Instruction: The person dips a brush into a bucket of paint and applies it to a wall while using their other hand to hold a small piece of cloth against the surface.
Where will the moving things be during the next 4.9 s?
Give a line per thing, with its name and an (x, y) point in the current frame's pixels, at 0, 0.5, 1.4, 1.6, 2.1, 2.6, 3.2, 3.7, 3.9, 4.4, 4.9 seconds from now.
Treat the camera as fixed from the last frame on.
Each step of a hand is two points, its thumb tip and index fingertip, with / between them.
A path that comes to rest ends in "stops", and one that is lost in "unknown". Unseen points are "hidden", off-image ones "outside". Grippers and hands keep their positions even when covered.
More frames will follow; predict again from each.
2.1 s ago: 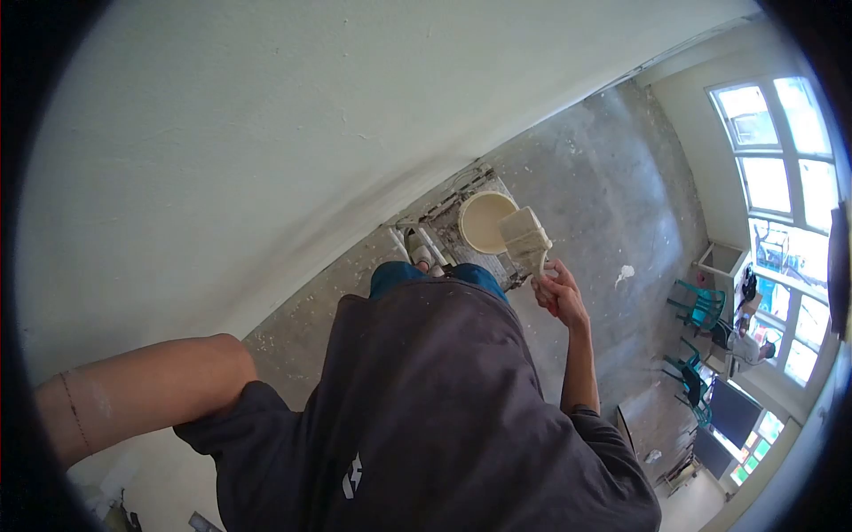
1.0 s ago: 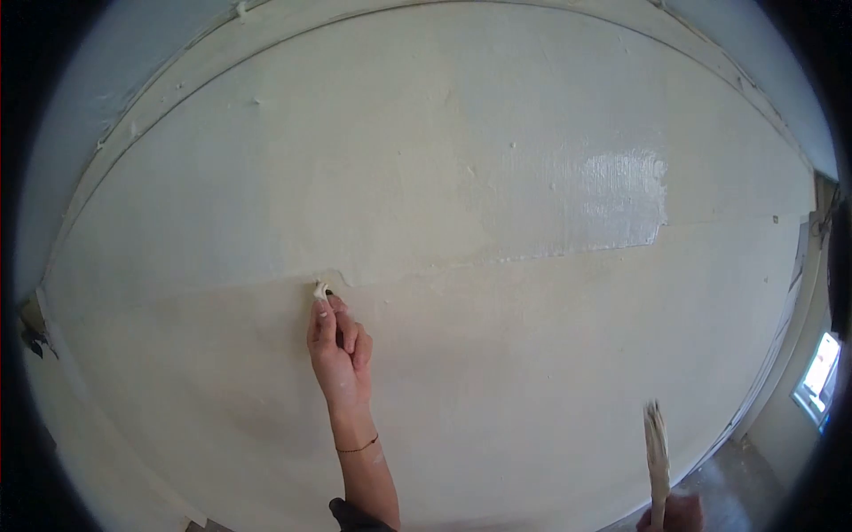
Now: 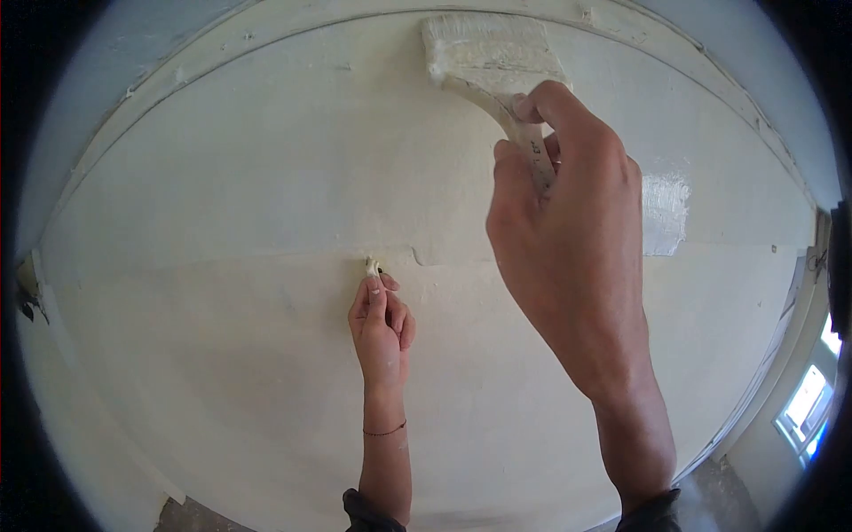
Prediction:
wide paintbrush with orange-tipped handle: (506, 90) (515, 104) (566, 105) (571, 104) (608, 114) (621, 121) (598, 103) (538, 127) (521, 107) (519, 95) (530, 94)
right hand: (517, 150)/(516, 129) (536, 193)/(531, 180) (586, 178)/(579, 159) (599, 167)/(591, 149) (634, 169)/(627, 146) (652, 173)/(646, 148) (626, 166)/(619, 131) (570, 191)/(569, 175) (547, 166)/(543, 131) (533, 112)/(492, 121) (545, 113)/(489, 117)

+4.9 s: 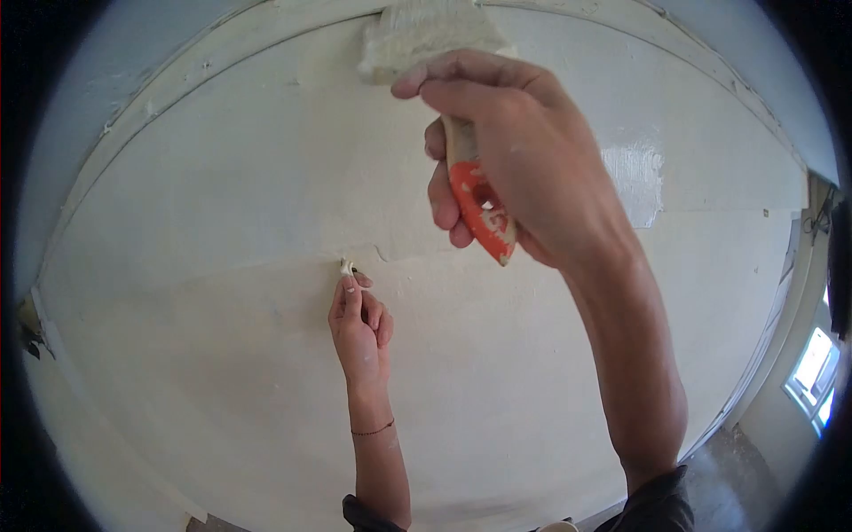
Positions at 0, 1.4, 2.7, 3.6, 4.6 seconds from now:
wide paintbrush with orange-tipped handle: (450, 86) (391, 90) (464, 211) (442, 158) hidden
right hand: (463, 103)/(417, 116) (398, 127)/(357, 138) (469, 232)/(431, 251) (430, 230)/(399, 236) unknown

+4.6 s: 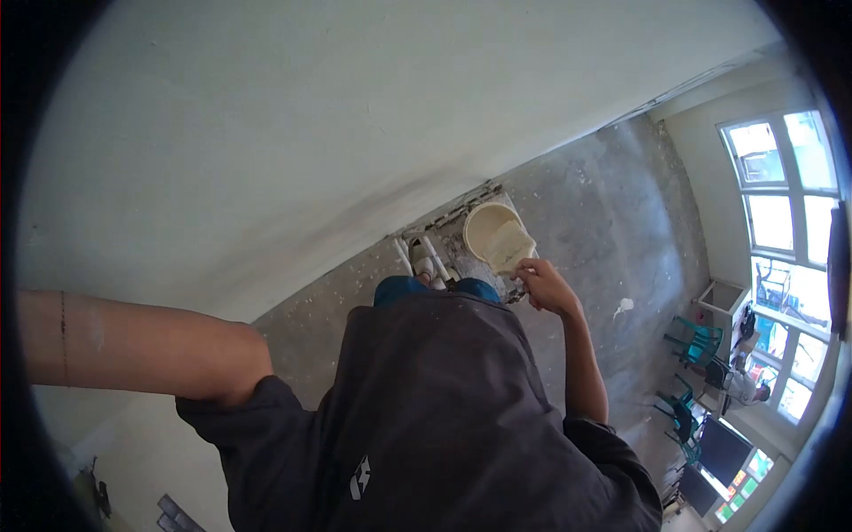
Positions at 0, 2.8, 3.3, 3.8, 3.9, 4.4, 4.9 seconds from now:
wide paintbrush with orange-tipped handle: hidden hidden (511, 256) (570, 298) (623, 359) hidden hidden

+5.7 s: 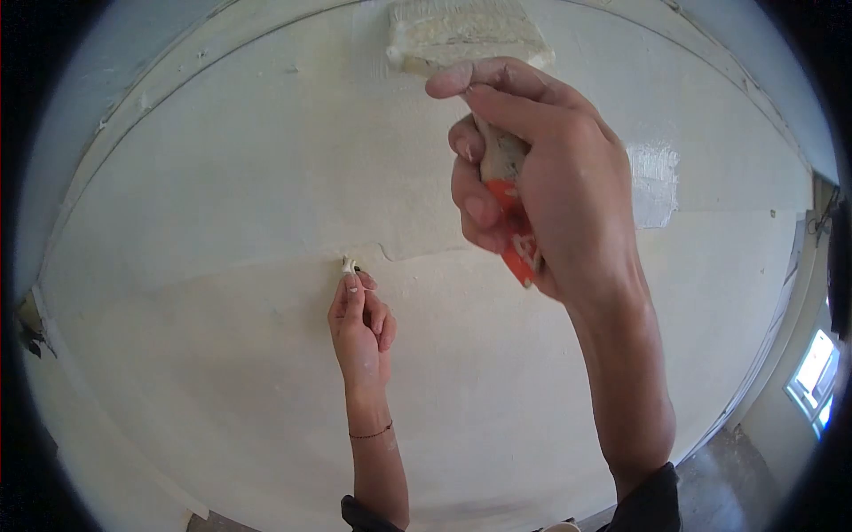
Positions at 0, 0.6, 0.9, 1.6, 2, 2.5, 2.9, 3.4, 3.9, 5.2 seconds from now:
wide paintbrush with orange-tipped handle: (477, 77) (475, 71) (428, 184) (313, 110) (297, 95) (251, 130) (207, 70) (247, 13) (380, 29) (344, 227)
right hand: (497, 102)/(444, 110) (499, 86)/(444, 96) (461, 219)/(401, 242) (323, 135)/(289, 145) (290, 102)/(274, 121) (187, 145)/(205, 139) (179, 72)/(200, 16) outside/(196, 26) outside/(364, 9) (361, 258)/(337, 282)

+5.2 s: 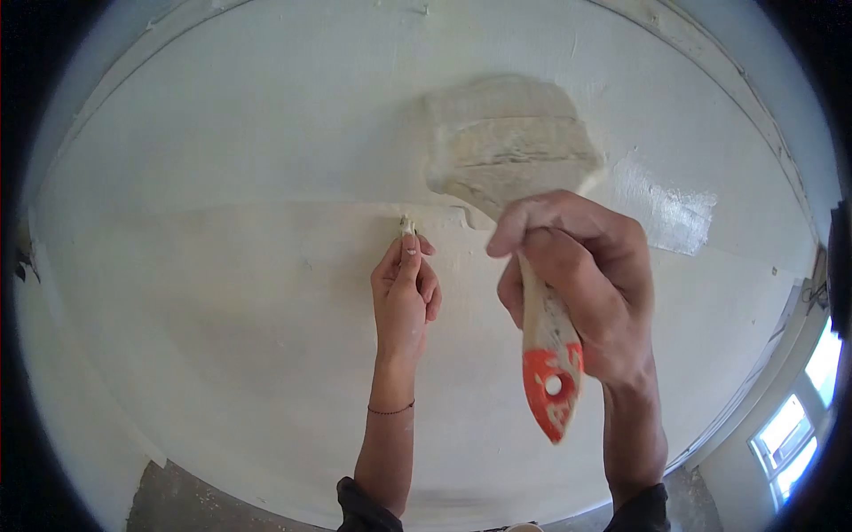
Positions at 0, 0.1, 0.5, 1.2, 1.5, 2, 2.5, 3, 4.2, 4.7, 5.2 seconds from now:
wide paintbrush with orange-tipped handle: (522, 189) (542, 149) (530, 139) (592, 111) (601, 147) (537, 175) (519, 172) (523, 149) (546, 127) (527, 95) (519, 151)
right hand: (539, 226)/(489, 246) (568, 189)/(512, 208) (538, 176)/(492, 199) (607, 130)/(558, 130) (630, 183)/(575, 172) (544, 220)/(495, 233) (514, 216)/(476, 238) (534, 175)/(491, 203) (534, 165)/(500, 181) (522, 136)/(487, 150) (515, 185)/(487, 205)

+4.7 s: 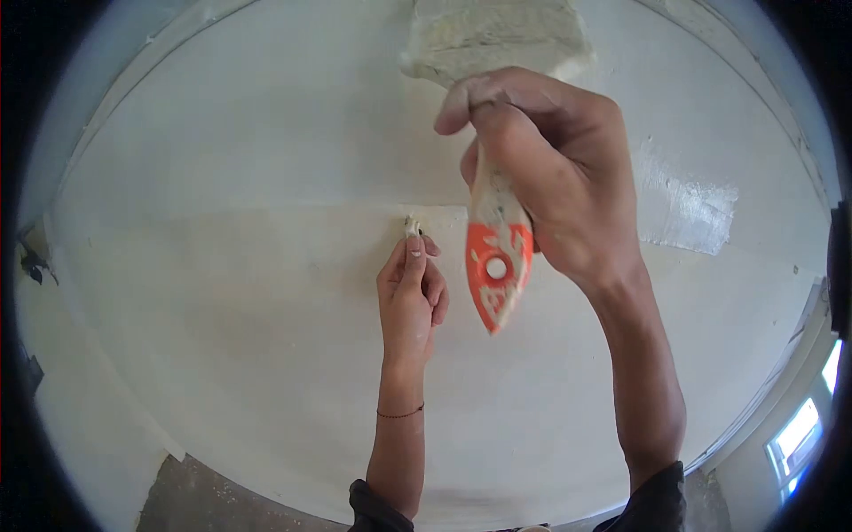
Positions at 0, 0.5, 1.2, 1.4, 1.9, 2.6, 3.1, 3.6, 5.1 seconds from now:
wide paintbrush with orange-tipped handle: (498, 77) (493, 142) (527, 192) (493, 258) (470, 302) (699, 259) (605, 230) (621, 158) (585, 362)
left hand: (410, 237)/(437, 256) (412, 237)/(436, 257) (421, 238)/(443, 257) (413, 239)/(436, 251) (424, 255)/(437, 244) (420, 234)/(443, 252) (403, 238)/(429, 255) (411, 237)/(437, 253) (413, 238)/(432, 252)
right hand: (495, 124)/(459, 143) (487, 181)/(462, 204) (538, 256)/(486, 269) (501, 307)/(470, 319) (468, 361)/(438, 361) (693, 375)/(683, 361) (606, 313)/(578, 315) (632, 218)/(590, 219) (571, 422)/(546, 437)

